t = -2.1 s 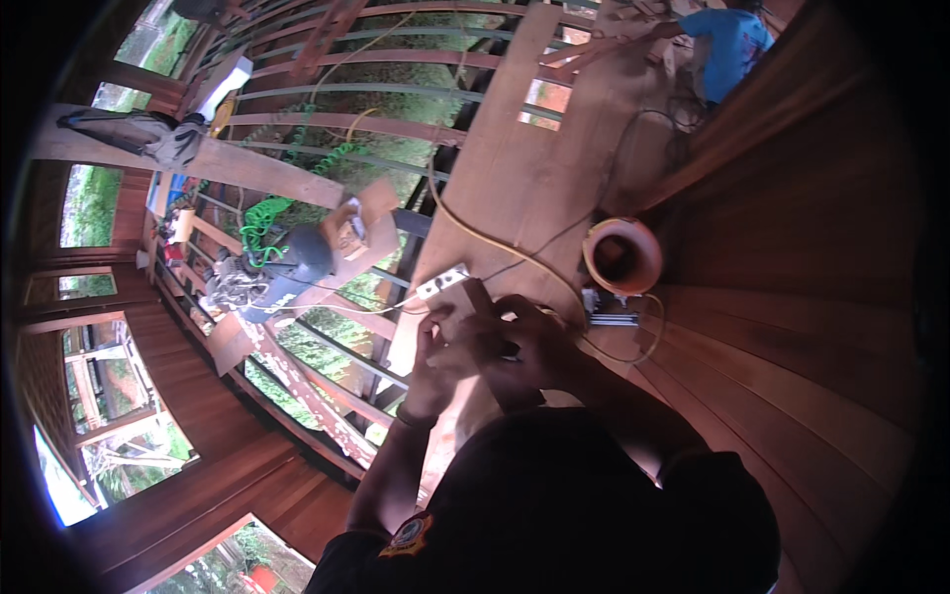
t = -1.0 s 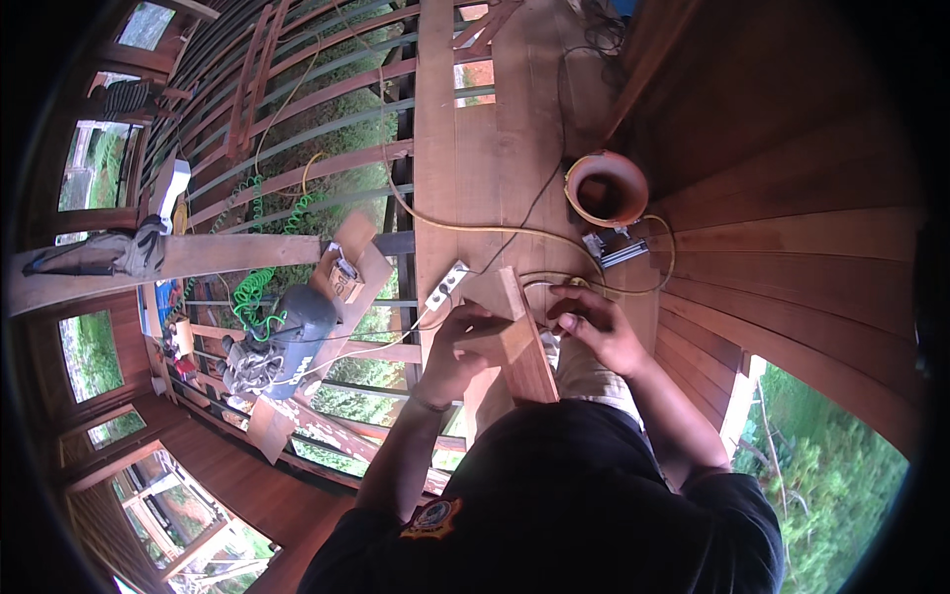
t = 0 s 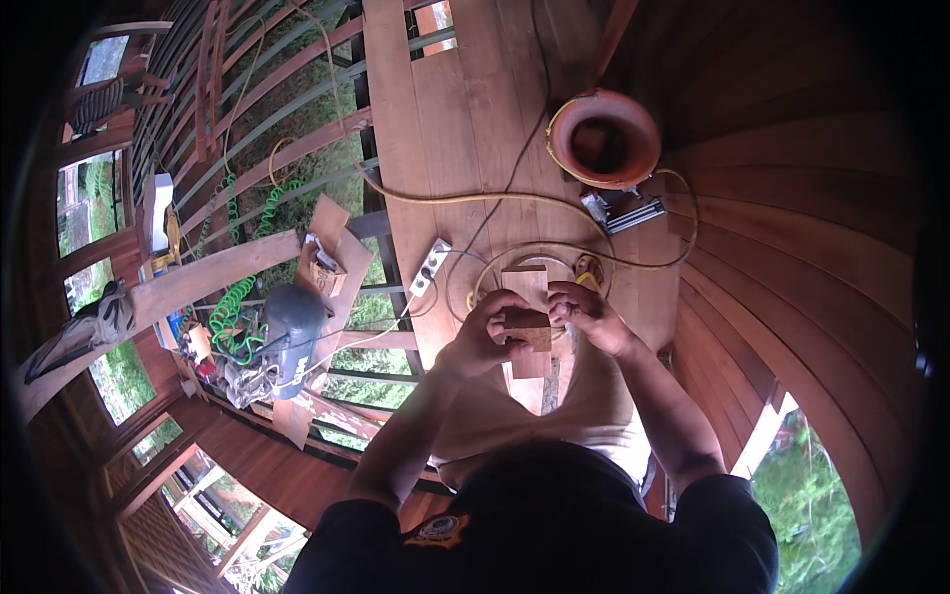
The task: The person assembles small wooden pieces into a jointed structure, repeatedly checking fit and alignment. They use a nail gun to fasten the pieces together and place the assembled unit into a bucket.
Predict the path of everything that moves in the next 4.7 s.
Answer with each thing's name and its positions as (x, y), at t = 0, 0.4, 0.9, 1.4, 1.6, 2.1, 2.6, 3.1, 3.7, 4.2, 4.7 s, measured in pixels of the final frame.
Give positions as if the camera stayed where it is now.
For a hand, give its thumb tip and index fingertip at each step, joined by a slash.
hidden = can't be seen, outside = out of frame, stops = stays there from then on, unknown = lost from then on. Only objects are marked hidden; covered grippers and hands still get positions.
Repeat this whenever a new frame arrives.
reddish wooden plank: (527, 319) (501, 256) (539, 217) (544, 225) (545, 221) (544, 223) (540, 220) (533, 221) (517, 226) stops
pale wooden block: (527, 328) (502, 246) (542, 210) (542, 223) (544, 220) (549, 213) (553, 206) (550, 212) stops
left hand: (527, 352)/(524, 308) (504, 252)/(500, 232) (545, 213)/(545, 201) (541, 231)/(546, 215) (537, 227)/(544, 214) (547, 226)/(536, 210) (551, 209)/(536, 202) (541, 218)/(537, 204) (547, 230)/(548, 211) stops
right hand: (560, 310)/(548, 294) (572, 251)/(574, 242) (569, 216)/(565, 215) (551, 213)/(548, 210) (551, 211)/(549, 204) (548, 209)/(550, 202) (547, 213)/(550, 210) (551, 221)/(550, 206) (558, 226)/(556, 201) (559, 229)/(558, 203) (559, 221)/(561, 203)

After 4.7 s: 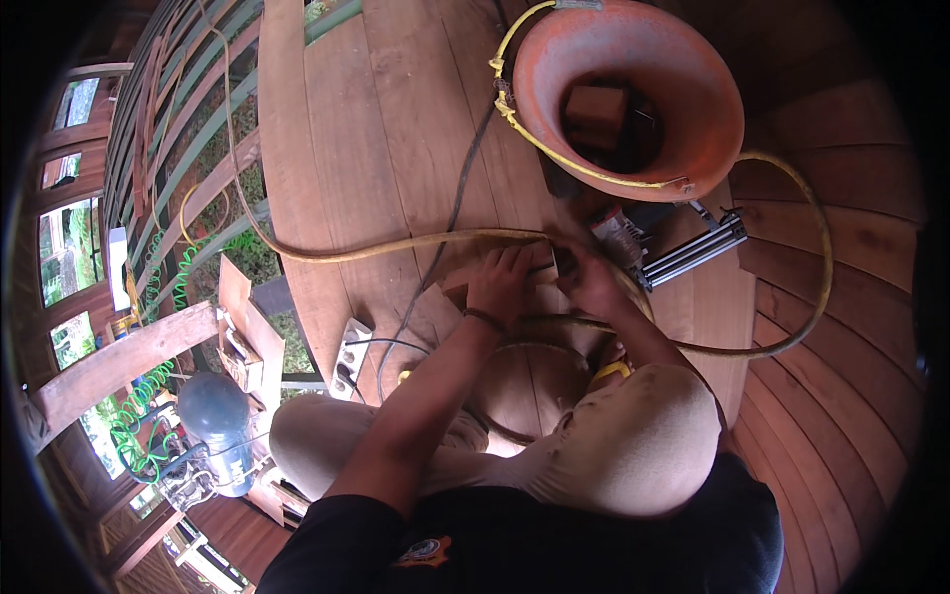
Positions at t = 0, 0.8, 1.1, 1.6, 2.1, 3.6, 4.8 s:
pneumatic nail gun: (663, 241) (663, 241) (663, 241) (656, 243) (660, 236) (677, 311) (600, 302)
right hand: (552, 271)/(553, 239) (548, 289)/(554, 273) (625, 249)/(626, 227) (628, 213)/(625, 199) (647, 235)/(642, 221) (679, 321)/(680, 304) (615, 312)/(611, 295)

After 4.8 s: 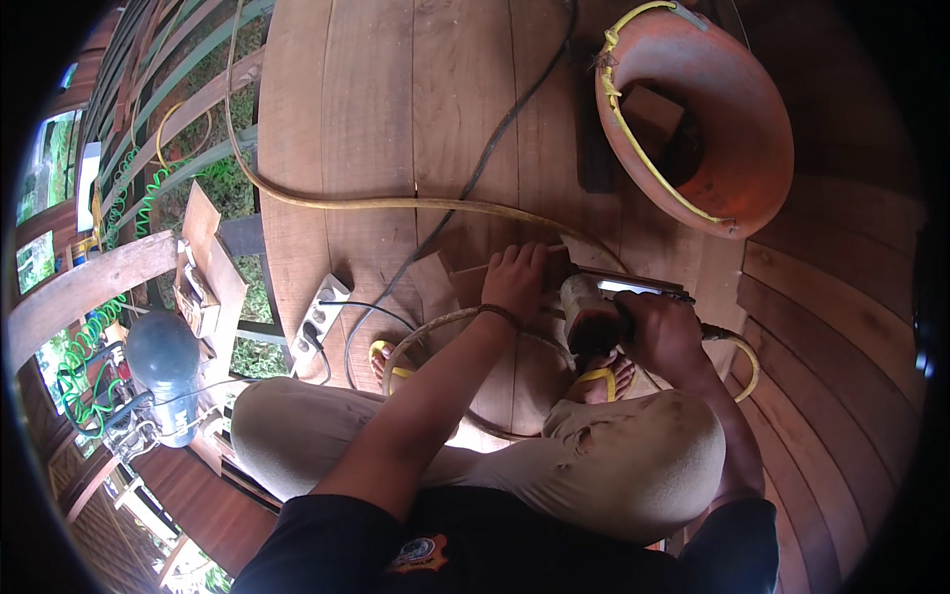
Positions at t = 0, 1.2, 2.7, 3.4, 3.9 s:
reddish wooden plank: (478, 272) (476, 265) (215, 139) (181, 165) (193, 178)
pale wooden block: (554, 266) (541, 256) (163, 38) (132, 42) (132, 32)
slotted wooden piece: (432, 279) (432, 279) hidden (132, 135) (111, 136)
pneumatic nail gun: (616, 312) (651, 310) (674, 285) stops
left hand: (540, 280)/(542, 251) (542, 278)/(535, 232) (115, 102)/(180, 36) (82, 128)/(154, 20) (82, 110)/(164, 9)
right hand: (624, 323)/(624, 306) (651, 326)/(653, 299) (421, 294)/(449, 248) (203, 151)/(247, 33) (196, 155)/(241, 21)

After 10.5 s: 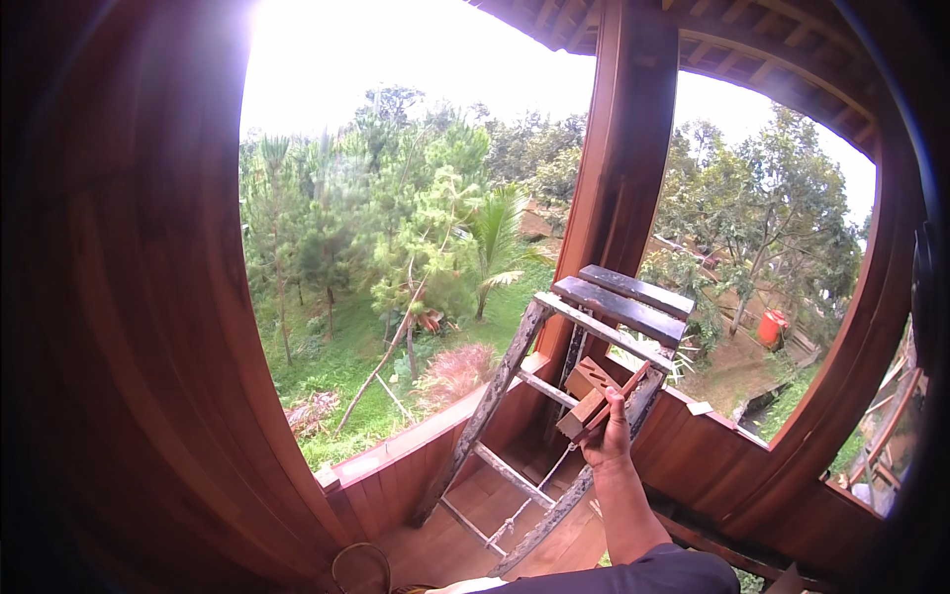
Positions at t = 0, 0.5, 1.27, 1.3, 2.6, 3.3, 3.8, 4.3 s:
reddish wooden plank: (623, 392) (603, 369) (465, 482) (462, 490) (427, 465) (462, 429) (479, 444) (462, 432)
pale wooden block: (583, 414) (569, 391) (501, 533) (500, 536) (468, 478) (454, 487) (438, 482) (430, 460)
slotted wooden piece: (592, 379) (577, 357) (464, 521) (463, 527) (452, 510) (497, 491) (480, 499) (480, 483)
left hand: outside outside (437, 490)/(463, 498) (440, 493)/(464, 499) (414, 462)/(425, 460) (470, 430)/(463, 420) (467, 432)/(472, 429) (442, 479)/(425, 441)
right hand: (612, 390)/(595, 384) (599, 368)/(582, 363) (484, 509)/(460, 506) (481, 515)/(459, 512) (465, 516)/(479, 477) (511, 474)/(495, 465) (485, 460)/(468, 459) (486, 458)/(472, 455)

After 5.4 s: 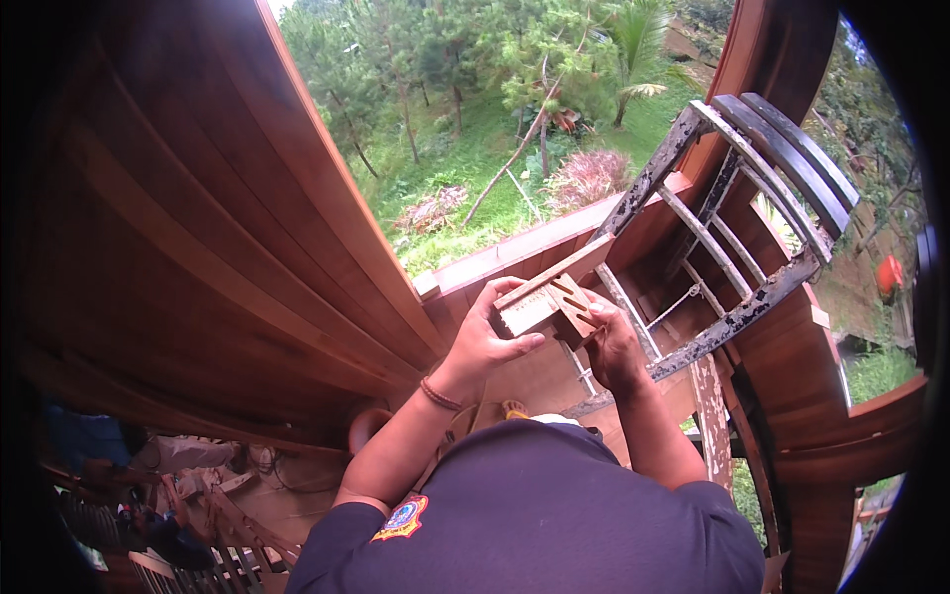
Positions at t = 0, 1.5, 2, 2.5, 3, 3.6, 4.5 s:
reddish wooden plank: (555, 272) (531, 278) (496, 263) (518, 274) (520, 265) (528, 265) (541, 313)
pale wooden block: (528, 312) (511, 339) (500, 320) (517, 330) (520, 312) (526, 317) (514, 357)
slotted wooden piece: (574, 307) (551, 314) (525, 291) (543, 302) (546, 287) (553, 291) (553, 351)
left hand: (541, 338)/(527, 284) (531, 300)/(533, 293) (505, 286)/(506, 278) (523, 295)/(520, 291) (524, 282)/(525, 281) (533, 284)/(536, 285) (537, 334)/(537, 323)
right hand: (592, 308)/(570, 289) (576, 308)/(550, 300) (558, 321)/(549, 313) (578, 316)/(576, 306) (582, 347)/(577, 346) (584, 341)/(592, 325) (549, 328)/(540, 323)

